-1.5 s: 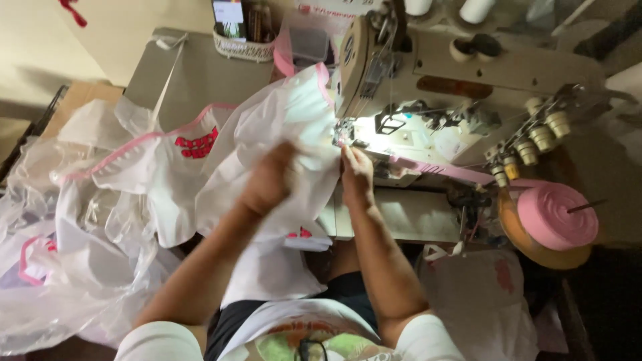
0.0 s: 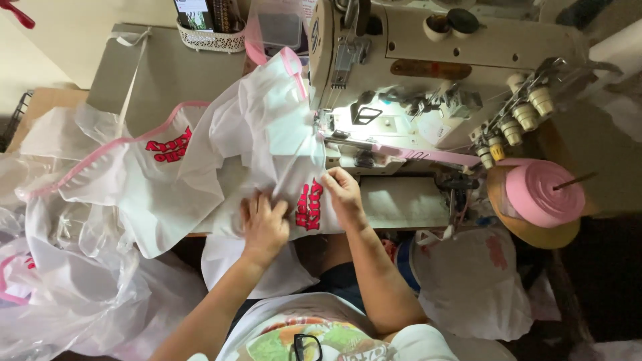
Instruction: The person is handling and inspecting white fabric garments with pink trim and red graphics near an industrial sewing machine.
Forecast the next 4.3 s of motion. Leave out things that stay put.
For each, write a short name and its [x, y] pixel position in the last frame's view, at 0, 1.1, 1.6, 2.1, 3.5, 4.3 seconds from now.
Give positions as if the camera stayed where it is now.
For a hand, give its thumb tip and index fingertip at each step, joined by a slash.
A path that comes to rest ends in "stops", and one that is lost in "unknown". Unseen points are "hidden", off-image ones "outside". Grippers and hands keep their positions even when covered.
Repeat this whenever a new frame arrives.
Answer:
white fabric piece with red Hello Kitty print: [286, 178] [256, 168] [257, 154] [276, 139] [254, 131] [254, 131]
white fabric piece with red Hello Kitty print: hidden hidden hidden hidden [261, 268] [271, 260]
left hand: [283, 220]/[283, 212] [298, 120]/[289, 95] [314, 161]/[314, 137] [299, 167]/[296, 160] [258, 247]/[269, 246] [231, 265]/[227, 260]
right hand: [321, 176]/[319, 179] [308, 173]/[304, 175] [309, 187]/[306, 185] [319, 175]/[317, 180] [286, 254]/[286, 265] [320, 252]/[311, 250]

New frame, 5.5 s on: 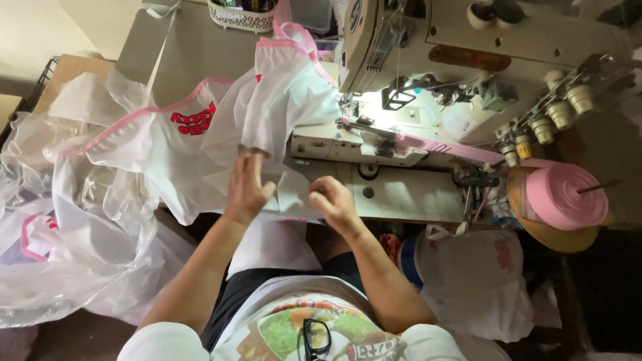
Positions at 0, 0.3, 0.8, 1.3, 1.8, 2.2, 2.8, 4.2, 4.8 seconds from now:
white fabric piece with red Hello Kitty print: [286, 196] [277, 195] [274, 174] [275, 178] [277, 169] [289, 164] [305, 165] [279, 143] [295, 142]
left hand: [268, 184]/[269, 157] [257, 177]/[264, 168] [293, 138]/[297, 122] [323, 148]/[328, 137] [334, 144]/[337, 122] [326, 116]/[323, 96] [289, 183]/[298, 181] [335, 148]/[343, 131] [319, 124]/[316, 114]
right hand: [311, 195]/[310, 187] [295, 207]/[297, 207] [347, 133]/[343, 137] [328, 150]/[331, 132] [328, 161]/[327, 159] [323, 169]/[319, 166] [345, 148]/[344, 153] [323, 160]/[321, 162] [329, 166]/[326, 172]

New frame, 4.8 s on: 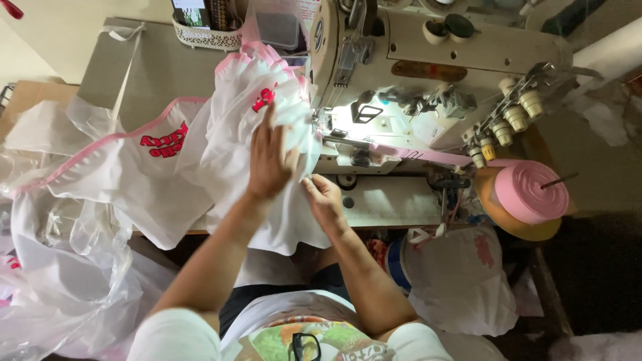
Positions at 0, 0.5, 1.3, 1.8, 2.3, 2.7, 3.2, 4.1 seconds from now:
white fabric piece with red Hello Kitty print: [269, 160] [271, 144] [261, 120] [255, 86] stops
white fabric piece with red Hello Kitty print: hidden hidden hidden [257, 255] [249, 270] [242, 265] [279, 250] [259, 187]
left hand: [292, 141]/[288, 131] [262, 123]/[263, 121] [305, 125]/[295, 103] [251, 272]/[250, 260] [228, 295]/[229, 288] [235, 270]/[236, 267] [216, 272]/[220, 259] [295, 144]/[295, 143]
right hand: [306, 180]/[303, 187] [314, 165]/[312, 167] [311, 173]/[305, 178] [283, 288]/[271, 258] [280, 276]/[274, 280] [235, 298]/[258, 286] [329, 233]/[325, 231] [315, 161]/[311, 161]

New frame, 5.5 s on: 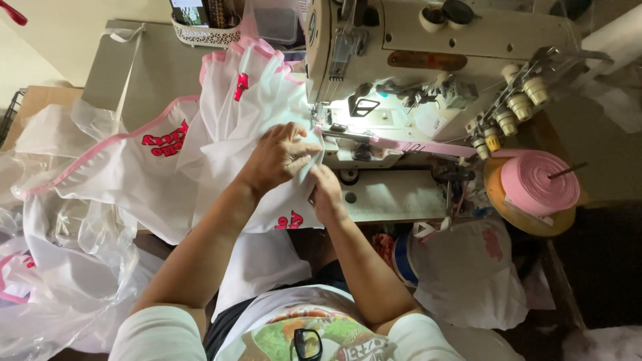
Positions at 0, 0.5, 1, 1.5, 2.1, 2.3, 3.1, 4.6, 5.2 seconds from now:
white fabric piece with red Hello Kitty print: [263, 186] [279, 193] [264, 187] [267, 170] [267, 168] [269, 162] [288, 155] [266, 142] [266, 142]
left hand: [309, 160]/[316, 152] [297, 189]/[304, 179] [312, 159]/[312, 146] [305, 127]/[296, 107] [312, 159]/[318, 139] [312, 148]/[315, 138] [285, 203]/[296, 183] [250, 249]/[256, 246] [232, 287]/[232, 285]
right hand: [312, 166]/[308, 168] [324, 172]/[320, 180] [306, 157]/[310, 162] [320, 170]/[310, 175] [300, 181]/[296, 180] [306, 178]/[301, 178] [321, 163]/[319, 168] [288, 276]/[280, 263] [297, 286]/[296, 289]

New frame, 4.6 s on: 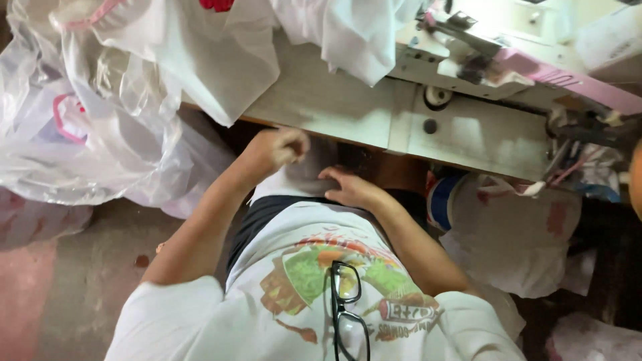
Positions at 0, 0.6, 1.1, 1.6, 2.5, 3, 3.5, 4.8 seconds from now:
white fabric piece with red Hello Kitty print: [296, 175] [291, 169] [287, 162] [313, 156] [302, 73] [304, 84] [319, 75] [363, 78]
left hand: [295, 157]/[302, 154] [267, 185]/[268, 183] [268, 176]/[273, 174] [260, 148]/[262, 144] outside [389, 53]/[406, 22] [404, 41]/[411, 21] [337, 87]/[345, 69]
right hand: [326, 193]/[321, 177] [333, 205]/[331, 207] [286, 201]/[293, 185] [364, 165]/[359, 156] [424, 43]/[423, 36] [392, 68]/[390, 80] [397, 63]/[393, 69] [413, 62]/[411, 69]

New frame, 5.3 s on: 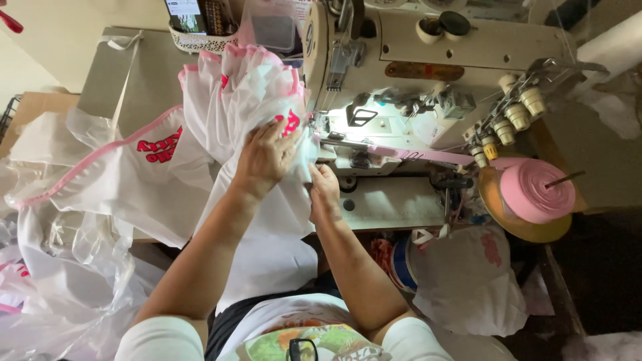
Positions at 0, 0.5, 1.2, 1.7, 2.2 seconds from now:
white fabric piece with red Hello Kitty print: [273, 180] [270, 168] [261, 167] [271, 168] [266, 174]
left hand: [292, 146]/[299, 133] [281, 118]/[282, 103] [297, 178]/[305, 161] [248, 188]/[261, 185] [230, 199]/[241, 197]
right hand: [307, 163]/[307, 170] [311, 171]/[295, 171] [278, 206]/[277, 212] [282, 209]/[281, 210] [341, 137]/[341, 130]

